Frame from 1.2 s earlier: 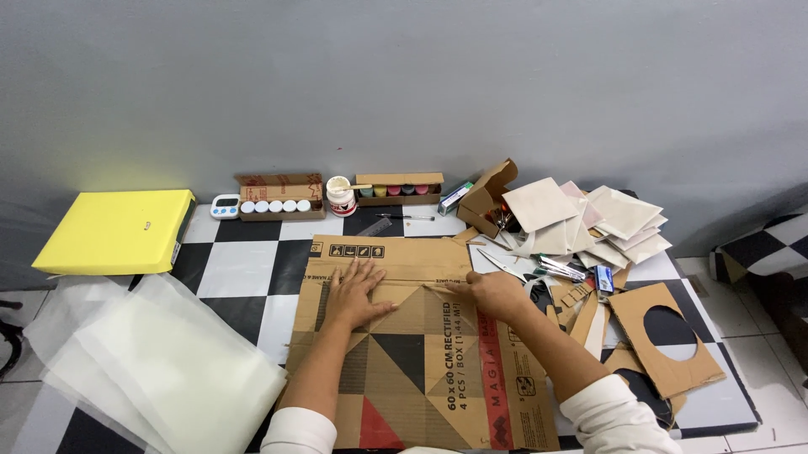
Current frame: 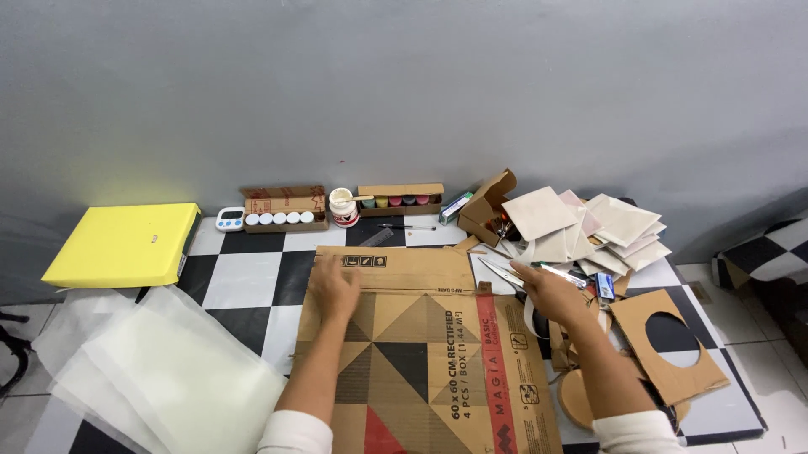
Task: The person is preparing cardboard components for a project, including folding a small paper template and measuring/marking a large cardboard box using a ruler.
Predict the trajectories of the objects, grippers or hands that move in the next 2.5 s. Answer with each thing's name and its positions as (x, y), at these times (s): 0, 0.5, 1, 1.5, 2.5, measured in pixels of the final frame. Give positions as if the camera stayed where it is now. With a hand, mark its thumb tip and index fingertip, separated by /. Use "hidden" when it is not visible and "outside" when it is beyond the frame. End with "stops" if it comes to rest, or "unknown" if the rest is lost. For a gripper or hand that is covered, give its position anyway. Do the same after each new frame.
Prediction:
utility knife: (518, 271) (464, 265) (332, 309) (335, 308) (353, 303)
left hand: (358, 272)/(343, 257) (332, 276)/(326, 270) (316, 283)/(314, 283) (319, 288)/(314, 280) (326, 283)/(320, 285)
right hand: (523, 292)/(509, 267) (465, 287)/(466, 264) (362, 318)/(339, 310) (350, 320)/(335, 309) (377, 318)/(361, 304)

